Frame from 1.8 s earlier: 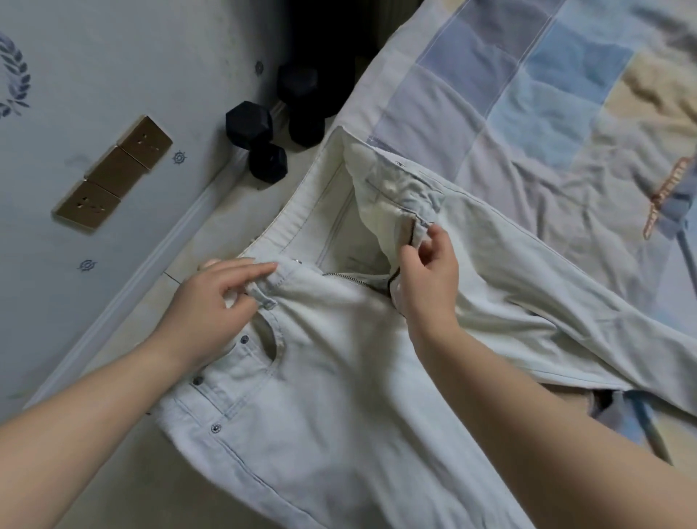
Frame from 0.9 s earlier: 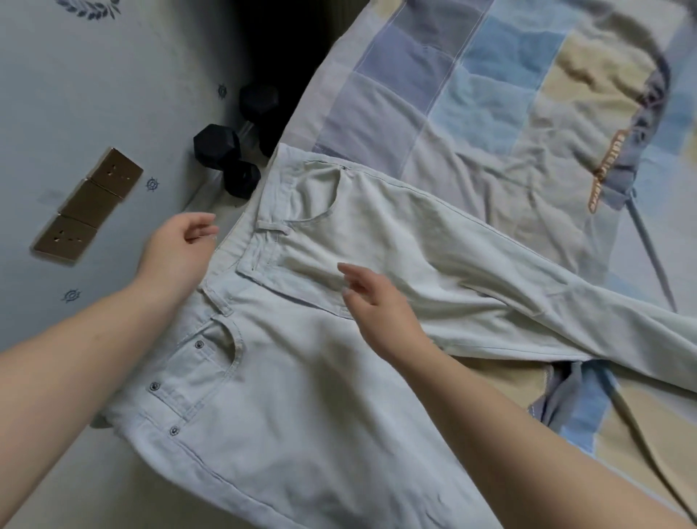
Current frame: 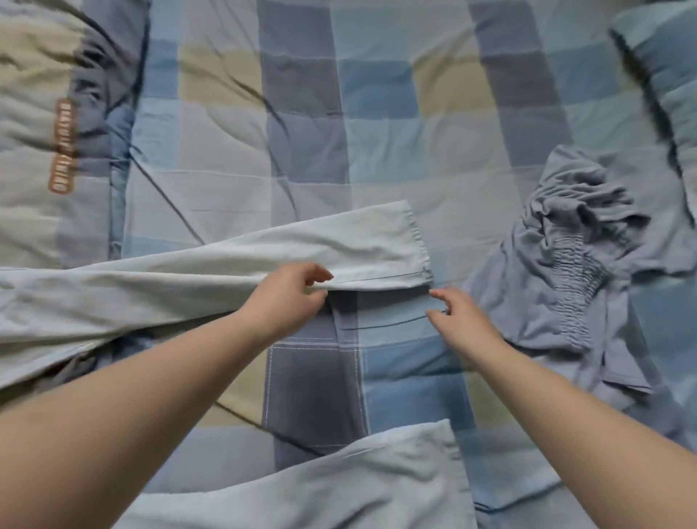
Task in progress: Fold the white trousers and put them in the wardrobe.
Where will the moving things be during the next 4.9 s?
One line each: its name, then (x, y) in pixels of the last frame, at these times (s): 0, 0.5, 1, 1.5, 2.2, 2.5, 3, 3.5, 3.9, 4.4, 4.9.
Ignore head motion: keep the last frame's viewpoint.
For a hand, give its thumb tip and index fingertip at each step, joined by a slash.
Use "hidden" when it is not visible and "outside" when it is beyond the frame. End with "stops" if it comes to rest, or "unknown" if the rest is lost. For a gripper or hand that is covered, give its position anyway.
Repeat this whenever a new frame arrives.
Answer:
white trousers: (142, 292) (252, 280) (278, 265) (310, 314) (247, 327) (267, 336) (170, 366) (148, 495) outside outside outside
left hand: (323, 287)/(333, 274) (427, 285)/(427, 252) (444, 191)/(464, 196) (465, 174)/(462, 175) (430, 435)/(431, 428) (428, 379)/(441, 372) (346, 425)/(349, 405) outside outside outside outside
right hand: (428, 312)/(427, 291) (445, 286)/(434, 270) (426, 264)/(429, 257) (481, 296)/(478, 307) (450, 517)/(458, 493) (488, 514)/(488, 510) outside outside outside outside outside

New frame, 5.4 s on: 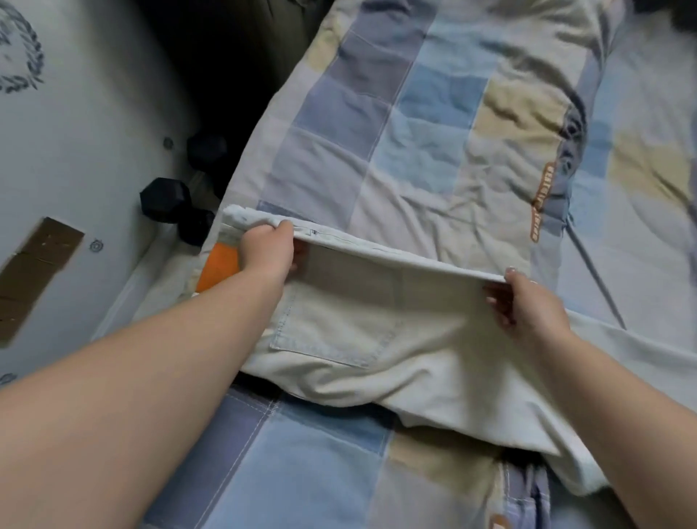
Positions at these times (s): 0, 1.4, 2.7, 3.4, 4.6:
white trousers: (457, 349) (605, 431) outside outside (615, 440)
left hand: (283, 225)/(295, 234) outside outside outside (491, 483)/(496, 479)
right hand: (509, 270)/(501, 282) outside outside outside (608, 520)/(611, 516)

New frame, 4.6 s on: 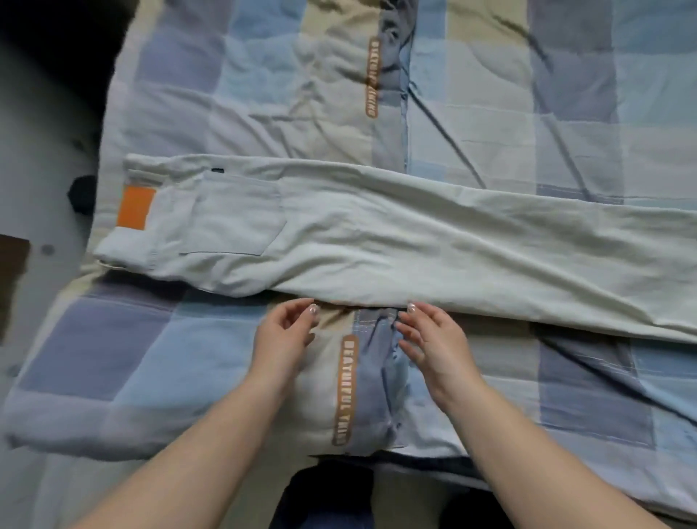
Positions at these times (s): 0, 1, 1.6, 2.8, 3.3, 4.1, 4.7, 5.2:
white trousers: (403, 245) (262, 201) (325, 208) (628, 265) (655, 257) (538, 277) (558, 282) (609, 262)
left hand: (314, 308)/(315, 303) (124, 218)/(118, 207) (366, 248)/(396, 191) outside (569, 321)/(564, 284) (437, 315)/(436, 308) (440, 308)/(435, 282) (491, 254)/(487, 243)
right hand: (407, 308)/(408, 303) (167, 197)/(179, 195) (342, 169)/(354, 166) outside (610, 247)/(606, 217) (449, 184)/(449, 183) (482, 201)/(493, 176) (568, 246)/(580, 223)

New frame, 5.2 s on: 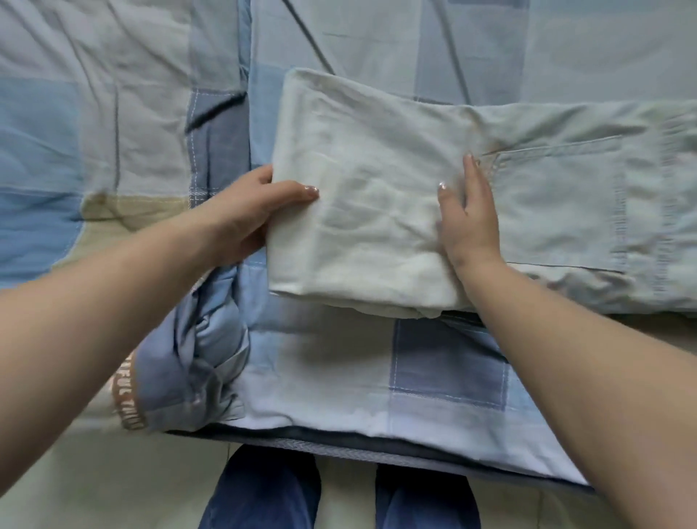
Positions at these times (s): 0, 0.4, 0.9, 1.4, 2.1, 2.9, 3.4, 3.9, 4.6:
white trousers: (479, 207) (581, 205) outside (676, 228) (611, 246) (566, 267) (556, 276) (545, 272) (552, 265)
left hand: (320, 196)/(325, 181) (580, 162)/(599, 109) outside (612, 172)/(624, 161) (481, 215)/(466, 221) (441, 294)/(443, 299) (463, 257)/(453, 244) (496, 196)/(494, 195) (501, 135)/(494, 166)
right hand: (443, 186)/(466, 155) (478, 273)/(463, 259) (586, 304)/(580, 283) outside outside (604, 384)/(606, 385) (684, 321)/(678, 292) (628, 244)/(613, 249) (694, 213)/(676, 233)

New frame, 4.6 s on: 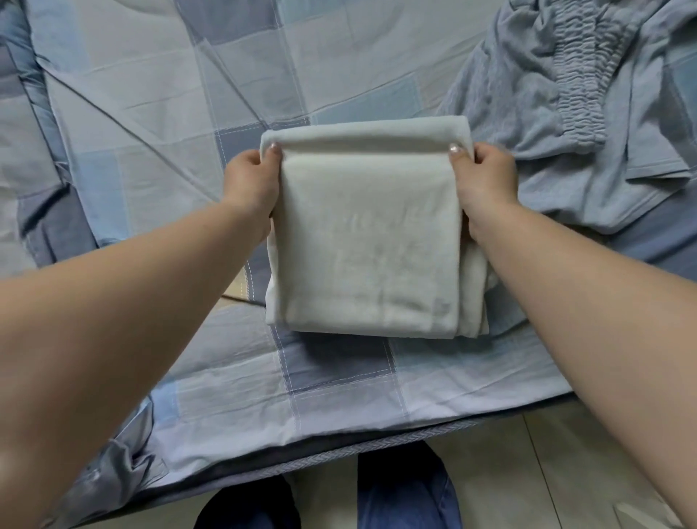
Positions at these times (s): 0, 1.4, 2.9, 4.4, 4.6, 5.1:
white trousers: (370, 229) (370, 231) outside hidden hidden hidden
left hand: (271, 141)/(277, 168) (356, 256)/(341, 202) outside unknown
right hand: (450, 142)/(445, 163) (371, 253)/(382, 204) outside unknown

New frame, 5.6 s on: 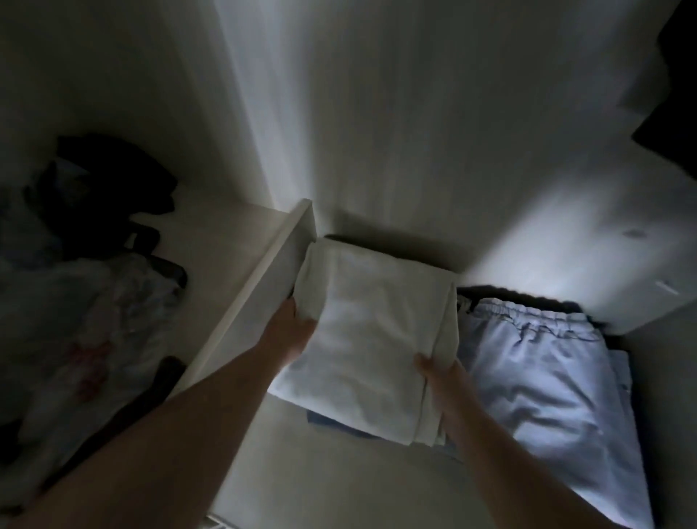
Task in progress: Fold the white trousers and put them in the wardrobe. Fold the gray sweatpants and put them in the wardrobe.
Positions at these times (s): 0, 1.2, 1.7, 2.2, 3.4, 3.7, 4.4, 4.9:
white trousers: (368, 340) (360, 326) (360, 326) (360, 326) (360, 326) hidden hidden hidden
left hand: (315, 319)/(302, 299) (373, 295)/(353, 256) (341, 317)/(332, 316) (345, 314)/(337, 302) unknown
right hand: (413, 356)/(426, 349) (388, 302)/(406, 272) (380, 353)/(392, 331) (387, 339)/(394, 319) unknown

